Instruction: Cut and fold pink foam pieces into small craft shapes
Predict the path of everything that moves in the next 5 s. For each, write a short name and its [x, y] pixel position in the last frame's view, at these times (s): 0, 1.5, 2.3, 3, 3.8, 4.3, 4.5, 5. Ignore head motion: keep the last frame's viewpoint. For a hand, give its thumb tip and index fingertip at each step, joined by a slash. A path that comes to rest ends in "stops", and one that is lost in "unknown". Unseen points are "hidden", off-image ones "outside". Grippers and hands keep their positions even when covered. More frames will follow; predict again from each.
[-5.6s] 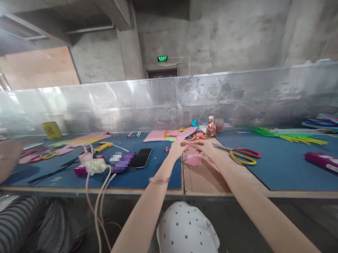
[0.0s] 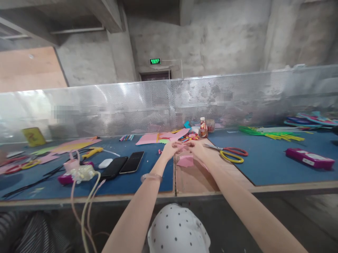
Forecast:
right hand: [185, 147]/[184, 145] [185, 146]/[184, 146] [183, 146]/[184, 150] [184, 145]/[185, 151] [183, 146]/[184, 152] [182, 148]/[186, 154] stops

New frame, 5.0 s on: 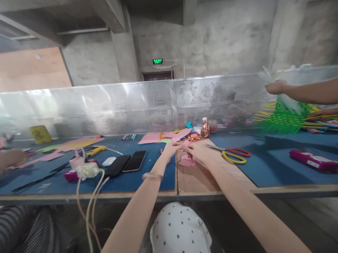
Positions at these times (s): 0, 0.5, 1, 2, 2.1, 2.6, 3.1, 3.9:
right hand: [183, 147]/[187, 154] [183, 146]/[186, 153] [184, 146]/[186, 149] [185, 145]/[182, 147] [185, 145]/[183, 147] [186, 145]/[183, 147] [190, 146]/[186, 149] [188, 147]/[187, 149]

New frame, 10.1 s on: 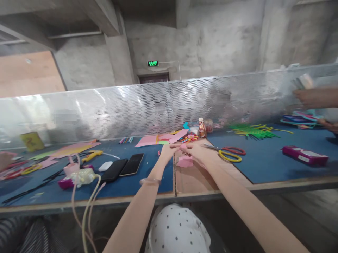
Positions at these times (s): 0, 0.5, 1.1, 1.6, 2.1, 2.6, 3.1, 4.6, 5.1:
right hand: [182, 148]/[182, 150] [183, 144]/[183, 150] [184, 143]/[183, 148] [185, 143]/[185, 150] [180, 147]/[184, 154] [181, 146]/[183, 155] [180, 147]/[182, 155] [179, 153]/[179, 157] [179, 152]/[179, 157]

